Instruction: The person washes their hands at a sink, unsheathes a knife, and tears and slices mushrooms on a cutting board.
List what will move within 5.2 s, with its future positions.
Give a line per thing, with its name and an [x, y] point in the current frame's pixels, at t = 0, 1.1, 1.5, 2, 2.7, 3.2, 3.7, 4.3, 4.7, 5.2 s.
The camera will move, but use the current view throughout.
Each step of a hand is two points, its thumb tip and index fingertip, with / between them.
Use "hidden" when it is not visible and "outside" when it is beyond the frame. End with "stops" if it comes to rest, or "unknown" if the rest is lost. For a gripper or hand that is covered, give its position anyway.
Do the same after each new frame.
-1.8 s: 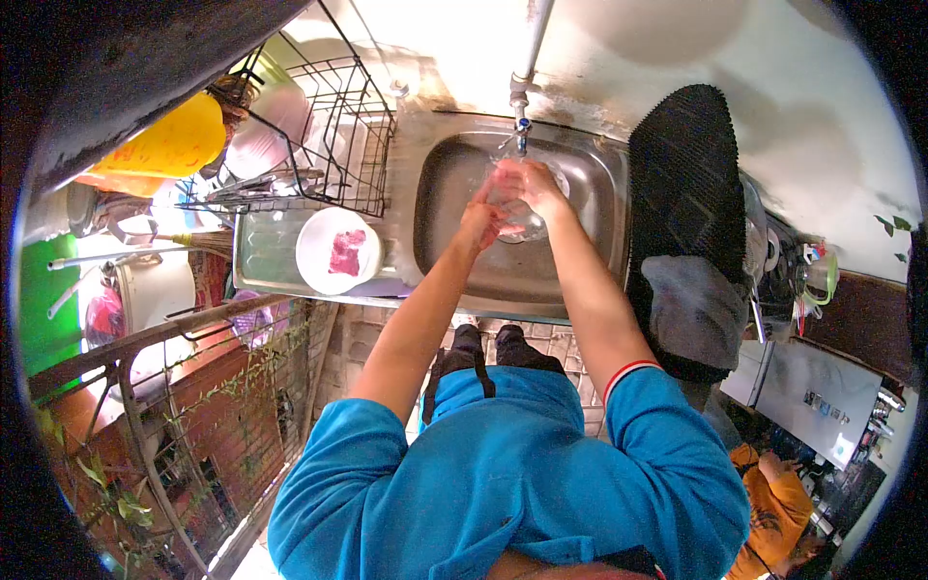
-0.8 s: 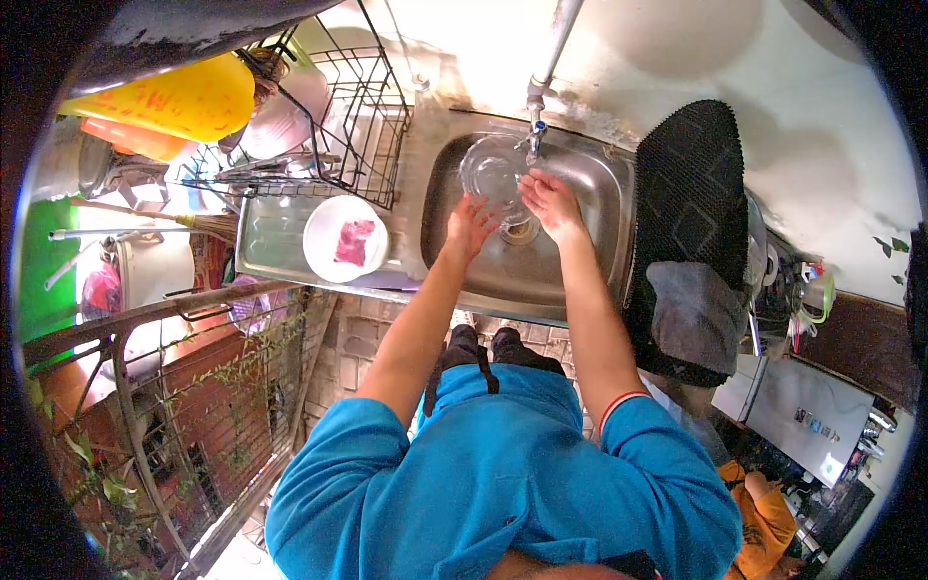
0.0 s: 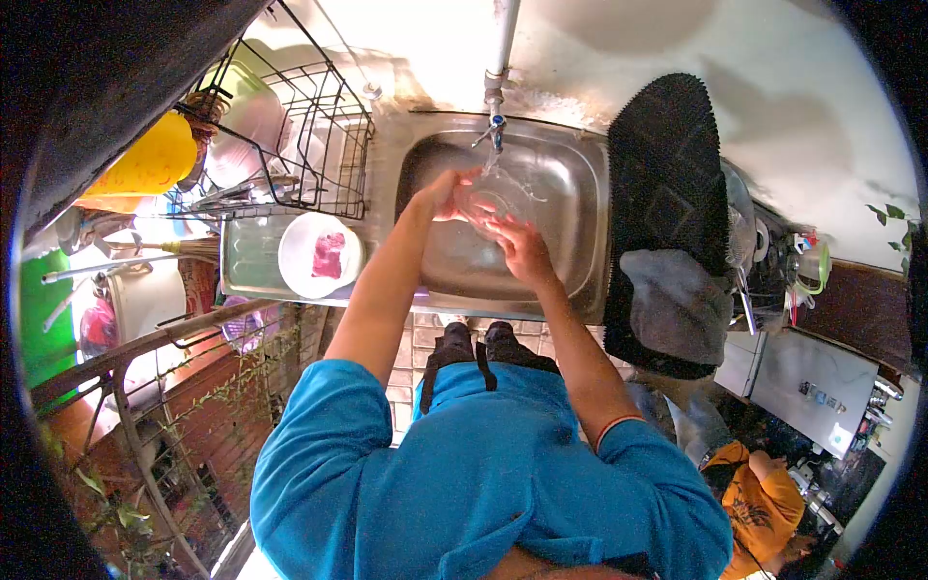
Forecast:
clear glass bowl: [490, 200] [488, 205] [500, 206] [518, 210] [527, 212] stops
left hand: [473, 177]/[490, 175] [460, 188]/[478, 177] [463, 195]/[474, 181] [491, 179]/[500, 169] [495, 176]/[514, 171] [504, 175]/[509, 172] [500, 167]/[503, 161] [499, 180]/[504, 181] [494, 180]/[495, 170] [497, 185]/[504, 175]
right hand: [497, 241]/[489, 218] [475, 206]/[477, 168] [519, 202]/[540, 179] [540, 211]/[546, 197] stops

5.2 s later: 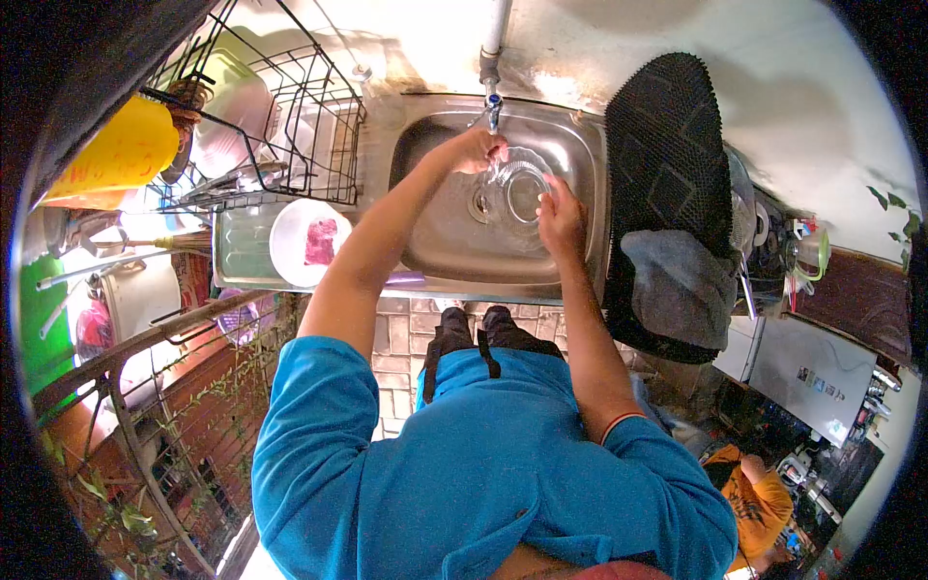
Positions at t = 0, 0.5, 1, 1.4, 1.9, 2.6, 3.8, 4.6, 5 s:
clear glass bowl: [522, 188] [521, 189] [512, 192] [504, 194] [497, 188] [469, 179] [475, 165] [544, 194] [541, 206]
left hand: [493, 166]/[500, 156] [492, 157]/[489, 148] [485, 154]/[497, 150] [478, 157]/[484, 149] [463, 153]/[472, 152] [427, 156]/[435, 142] [433, 156]/[440, 161] [459, 115]/[475, 122] [472, 106]/[492, 97]
right hand: [544, 193]/[546, 177] [544, 195]/[547, 179] [542, 197]/[544, 182] [532, 196]/[534, 182] [525, 186]/[525, 173] [453, 191]/[461, 150] [508, 169]/[509, 164] [553, 226]/[554, 218] [554, 230]/[552, 221]

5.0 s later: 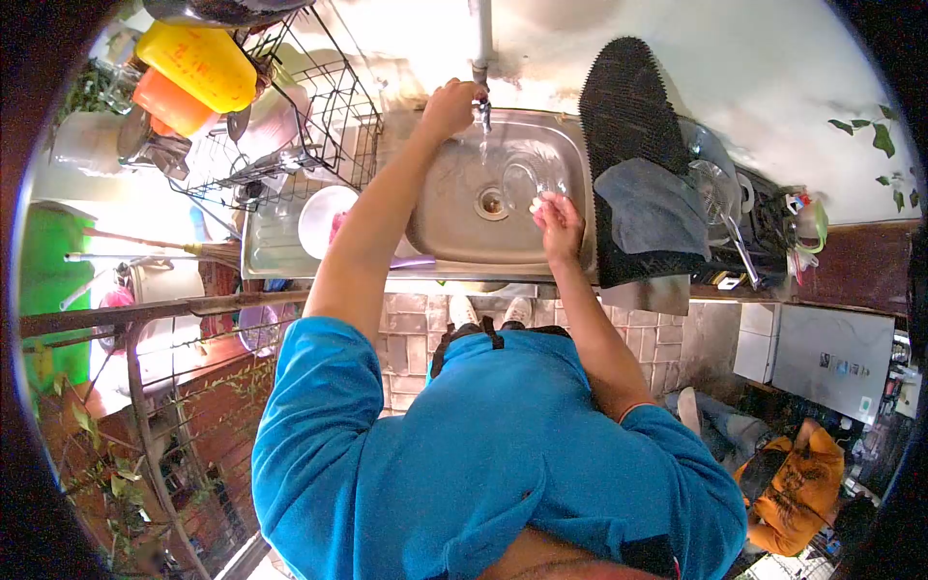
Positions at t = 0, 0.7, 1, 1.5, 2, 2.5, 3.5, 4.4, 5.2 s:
clear glass bowl: [531, 181] [498, 181] [506, 142] [520, 155] [470, 177] [283, 165] [287, 122] [265, 122] [259, 119]
left hand: [468, 106]/[483, 99] [465, 187]/[485, 197] [462, 170]/[488, 175] [475, 197]/[502, 198] [425, 184]/[454, 197] [273, 192]/[295, 191] [282, 144]/[266, 115] [276, 146]/[255, 117] [275, 151]/[252, 116]
right hand: [544, 201]/[542, 194] [522, 198]/[533, 196] [535, 167]/[534, 169] [544, 192]/[541, 191] [496, 211]/[495, 209] [278, 205]/[281, 198] [304, 128]/[308, 111] [369, 175]/[365, 161] [418, 184]/[414, 173]

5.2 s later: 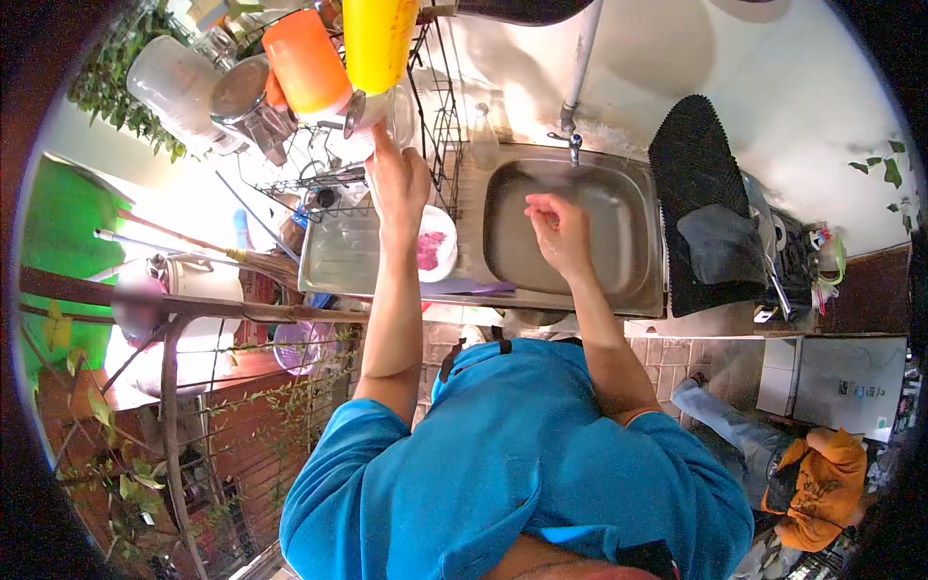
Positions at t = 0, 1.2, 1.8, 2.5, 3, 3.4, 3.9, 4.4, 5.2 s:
purple kitchen knife: [461, 287] [455, 289] [545, 239] [583, 268] [556, 306] [522, 414] [560, 496] [571, 540] outside
left hand: [404, 153]/[382, 111] [386, 163]/[371, 135] [549, 281]/[513, 264] [470, 292]/[435, 278] [545, 379]/[521, 355] [551, 427]/[499, 406] [554, 529]/[503, 543] outside outside
right hand: [534, 210]/[529, 200] [489, 295]/[490, 284] [584, 271]/[574, 283] [625, 310]/[614, 314] [598, 340]/[593, 352] [577, 428]/[584, 433] [597, 471]/[603, 463] [611, 527]/[616, 516] outside

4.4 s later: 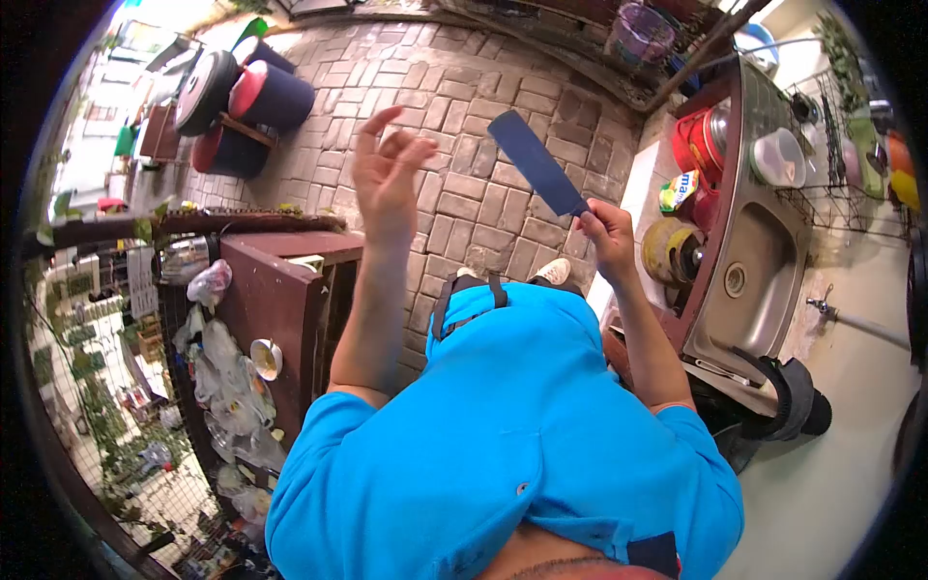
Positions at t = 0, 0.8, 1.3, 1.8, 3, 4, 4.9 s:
purple kitchen knife: [539, 165] [300, 262] [252, 290] [233, 328] [256, 487] [281, 521] [286, 523]
left hand: [425, 143]/[399, 106] [273, 262]/[244, 233] [223, 300]/[198, 288] [208, 392]/[190, 386] [293, 511]/[304, 511] [308, 538]/[302, 537] [299, 533]/[292, 534]
right hand: [582, 214]/[578, 230] [350, 273]/[362, 272] [295, 275]/[309, 266] [247, 336]/[254, 338] [270, 492]/[278, 489] [284, 518]/[280, 516] [292, 522]/[284, 521]

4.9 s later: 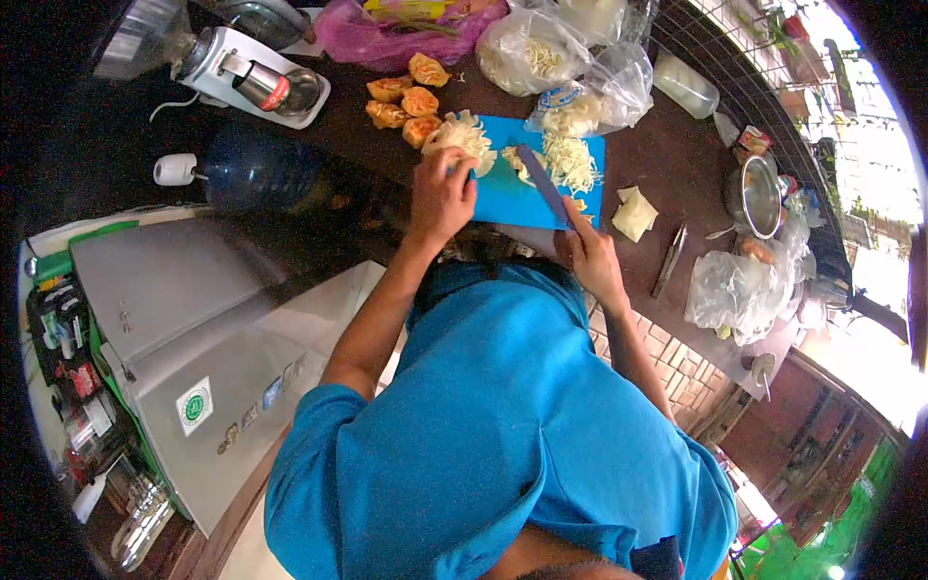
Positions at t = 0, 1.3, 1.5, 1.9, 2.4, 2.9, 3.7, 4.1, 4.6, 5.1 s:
purple kitchen knife: [544, 184] [598, 175] [590, 172] [572, 174] [567, 167] [558, 171] [521, 181] [493, 187] [493, 187] [525, 189]
large oyster mushroom cluster: [463, 141] [450, 135] [450, 135] [464, 143] [467, 151] [463, 157] [464, 172] stops
small clump of mushroom pieces: [518, 164] [519, 144] stops
left hand: [472, 183]/[475, 160] [505, 161]/[507, 133] [511, 155]/[508, 132] [456, 169]/[459, 134] [451, 161]/[454, 143] [458, 179]/[432, 153] [428, 186]/[430, 173] [422, 179]/[425, 172] [428, 173]/[424, 162] [426, 179]/[421, 177]
right hand: [571, 236]/[568, 199] [613, 224]/[617, 189] [607, 224]/[610, 188] [594, 224]/[593, 190] [591, 215]/[592, 181] [584, 216]/[584, 181] [557, 233]/[552, 195] [528, 246]/[522, 207] [513, 243]/[517, 204] [544, 245]/[545, 209]

